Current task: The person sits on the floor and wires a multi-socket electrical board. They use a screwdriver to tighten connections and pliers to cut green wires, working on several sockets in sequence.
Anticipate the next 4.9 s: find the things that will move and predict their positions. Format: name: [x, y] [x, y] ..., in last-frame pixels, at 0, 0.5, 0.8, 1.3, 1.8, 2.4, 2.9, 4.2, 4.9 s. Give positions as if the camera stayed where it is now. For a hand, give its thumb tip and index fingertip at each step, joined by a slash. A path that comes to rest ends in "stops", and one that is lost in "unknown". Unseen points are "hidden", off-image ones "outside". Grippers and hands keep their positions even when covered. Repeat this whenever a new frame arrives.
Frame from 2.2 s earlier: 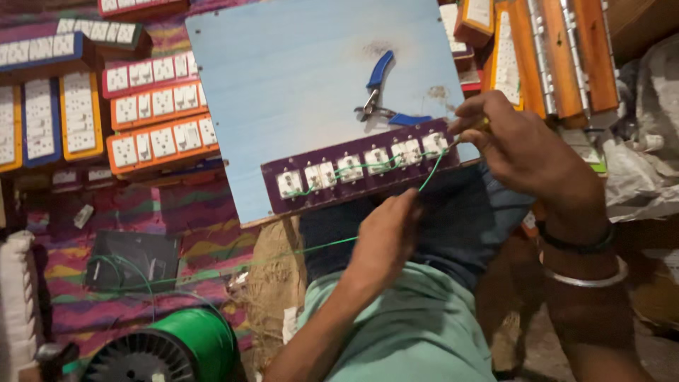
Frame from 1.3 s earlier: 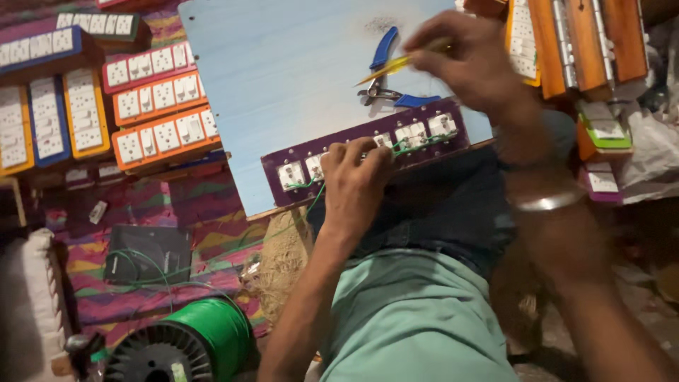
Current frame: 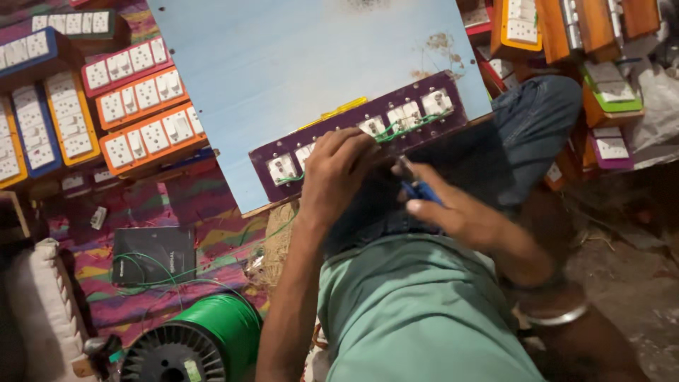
blue-handled cutting pliers: [415, 183] [403, 173] [409, 184] [398, 191] [383, 209] [373, 214] [369, 237] hidden [508, 142]
long green wire: [366, 146] [371, 142] [342, 155] [363, 159] [350, 184] [275, 196] [314, 232] [449, 220] [421, 202]
left hand: [376, 150]/[368, 138] [371, 152]/[368, 144] [345, 151]/[341, 146] [359, 169]/[361, 156] [355, 193]/[340, 202] [281, 210]/[256, 169] [322, 223]/[276, 192] [355, 264]/[327, 202] [331, 164]/[328, 145]
right hand: [413, 202]/[398, 161] [398, 193]/[383, 176] [401, 205]/[397, 159] [389, 210]/[380, 152] [381, 223]/[365, 187] [391, 257]/[346, 217] [381, 255]/[343, 212] [460, 261]/[427, 198] [493, 135]/[543, 110]

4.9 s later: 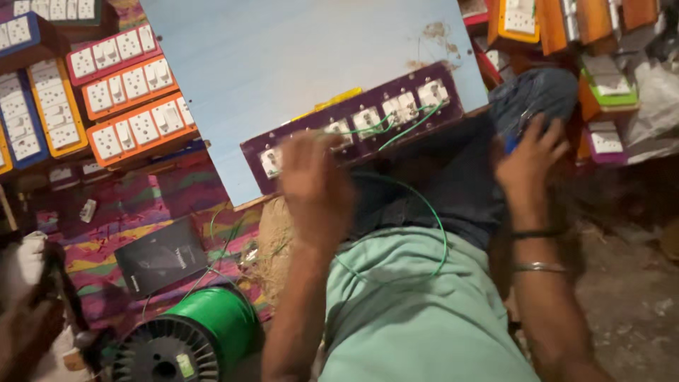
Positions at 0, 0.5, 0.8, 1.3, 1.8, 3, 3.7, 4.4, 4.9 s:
blue-handled cutting pliers: [517, 136] [519, 157] [526, 140] [486, 112] [482, 113] [359, 69] stops
yellow screwdriver: [330, 102] [330, 102] [330, 102] [330, 102] [330, 102] [330, 102] [493, 118] [406, 143] [412, 137]
long green wire: [424, 202] [411, 177] [422, 184] [436, 175] [441, 168] [378, 192] [405, 190] [408, 198] [407, 196]
left hand: [330, 161]/[326, 141] [408, 105]/[398, 102] [445, 60]/[440, 41] [449, 74]/[448, 69] [463, 98]/[449, 84] [335, 124]/[330, 121] [388, 140]/[377, 137] [379, 141]/[364, 138] [379, 139]/[365, 139]
right hand: [501, 128]/[555, 102] [495, 173]/[543, 129] [509, 155]/[531, 107] [471, 130]/[487, 68] [471, 135]/[482, 90] [332, 78]/[330, 72] [496, 123]/[511, 107] [408, 144]/[430, 123] [411, 135]/[442, 119]

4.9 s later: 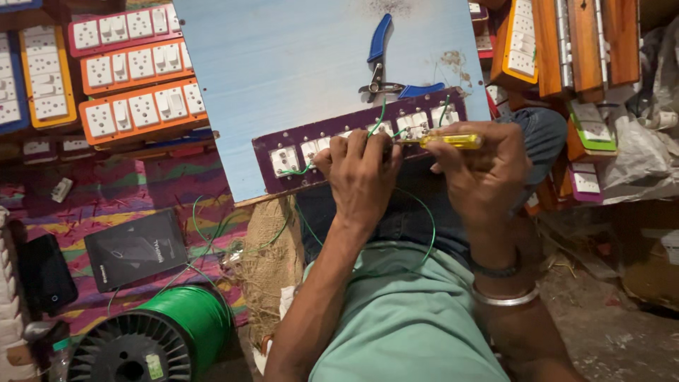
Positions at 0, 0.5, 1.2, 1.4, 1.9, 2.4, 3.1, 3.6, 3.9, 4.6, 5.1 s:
yellow screwdriver: [446, 141] [434, 139] [446, 133] [453, 133] [469, 133] [452, 145] [431, 160] [426, 161] [426, 153] [429, 150] [431, 149]
long green wire: [418, 202] [418, 202] [425, 205] [428, 205] [437, 202] [434, 193] [425, 197] [426, 197] [426, 197] [416, 194] [419, 197]
left hand: [397, 145]/[385, 142] [396, 143]/[386, 138] [396, 149]/[391, 143] [394, 151]/[391, 142] [405, 143]/[391, 141] [407, 152]/[409, 138] [377, 151]/[381, 139] [376, 154]/[383, 137] [372, 144]/[376, 127] [364, 135]/[361, 124] [382, 156]/[385, 145]
right hand: [435, 142]/[467, 130] [418, 142]/[445, 130] [407, 162]/[399, 142] [413, 156]/[399, 139] [445, 124]/[454, 111] [421, 150]/[419, 140] [412, 152]/[412, 139] [409, 153]/[407, 140] [409, 144]/[409, 133] [403, 142]/[411, 134] [404, 141]/[410, 132]

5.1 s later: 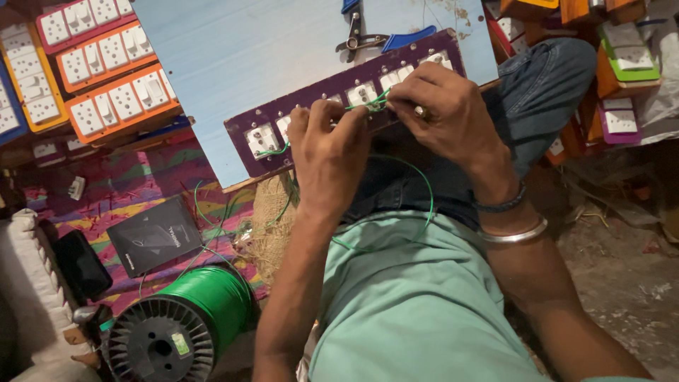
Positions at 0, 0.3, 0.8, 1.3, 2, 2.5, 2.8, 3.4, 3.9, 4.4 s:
yellow screwdriver: [418, 108] [419, 108] [420, 107] [414, 105] [448, 75] [432, 81] [415, 93] [373, 103] [380, 98] hidden
long green wire: [408, 163] [410, 165] [413, 167] [414, 166] [405, 170] [402, 171] [402, 169] [404, 173] [417, 179] [409, 172]
left hand: [363, 122]/[363, 111] [365, 124]/[367, 110] [367, 113]/[365, 96] [373, 106]/[369, 89] [383, 99]/[374, 94] [382, 98]/[374, 100] [382, 99]/[373, 98] [384, 101]/[379, 101] [392, 103]/[380, 100] [387, 99]/[380, 96]
right hand: [387, 102]/[392, 92] [389, 103]/[392, 92] [388, 102]/[393, 90] [394, 96]/[390, 86] [428, 102]/[428, 52] [422, 76]/[447, 60] [399, 94]/[405, 57] [379, 101]/[333, 55] [394, 99]/[357, 55] [394, 86]/[366, 22]

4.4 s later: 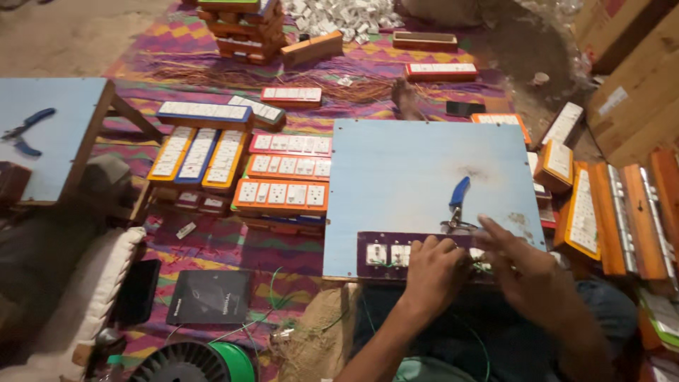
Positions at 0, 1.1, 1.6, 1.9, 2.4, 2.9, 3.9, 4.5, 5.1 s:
blue-handled cutting pliers: [459, 213] [459, 213] [459, 213] [459, 213] [459, 213] [459, 213] [459, 213] [459, 213] [473, 208]
yellow screwdriver: hidden hidden [508, 261] [502, 253] [505, 250] [501, 254] [504, 253] [496, 249] [440, 228]
long green wire: [471, 331] hidden hidden [475, 329] [476, 324] [484, 332] [464, 288] [449, 312] [445, 323]
left hand: [470, 269]/[466, 264] [471, 267]/[467, 261] [473, 268]/[468, 263] [473, 267]/[468, 262] [474, 267]/[469, 263] [475, 267]/[471, 264] [457, 305]/[457, 286] [432, 267]/[435, 259] [437, 270]/[440, 261]
right hand: [487, 259]/[484, 218] [481, 255]/[485, 212] [495, 254]/[508, 205] [492, 249]/[512, 218] [492, 250]/[510, 218] [498, 253]/[512, 218] [500, 258]/[500, 240] [494, 249]/[491, 232] [473, 224]/[463, 186]

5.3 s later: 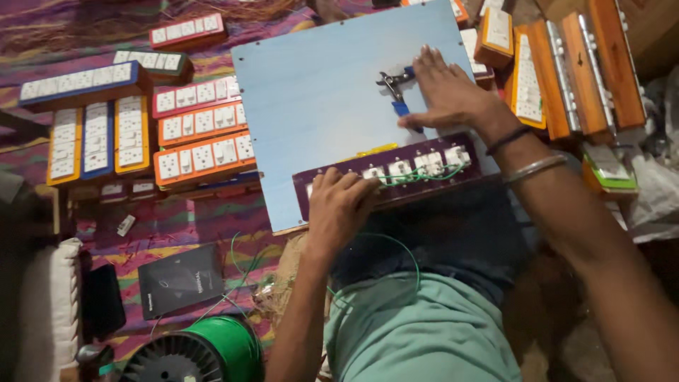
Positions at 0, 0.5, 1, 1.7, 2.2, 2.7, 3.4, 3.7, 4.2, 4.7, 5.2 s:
blue-handled cutting pliers: [399, 89] [429, 163] [394, 213] [404, 223] [411, 224] [414, 239] [462, 202] [450, 210] [432, 199] [436, 200] [439, 201]
long green wire: [397, 241] [393, 238] [412, 261] [363, 181] [381, 193] [380, 209] [400, 224] [404, 237] [408, 244] stops
left hand: [377, 193]/[376, 184] [374, 189]/[370, 184] [375, 191]/[370, 188] [364, 184]/[361, 177] [375, 204]/[377, 196] [398, 230]/[366, 222] [372, 189]/[375, 179] [402, 169]/[393, 165] [410, 175]/[406, 166] [411, 174]/[407, 165] [413, 177]/[407, 174]
right hand: [398, 119]/[415, 54] [423, 190]/[420, 162] [387, 233]/[376, 212] [391, 240]/[389, 214] [398, 245]/[397, 196] [408, 259]/[394, 219] [441, 221]/[459, 173] [437, 228]/[450, 179] [424, 217]/[436, 173] [427, 216]/[439, 176] [432, 220]/[435, 190]

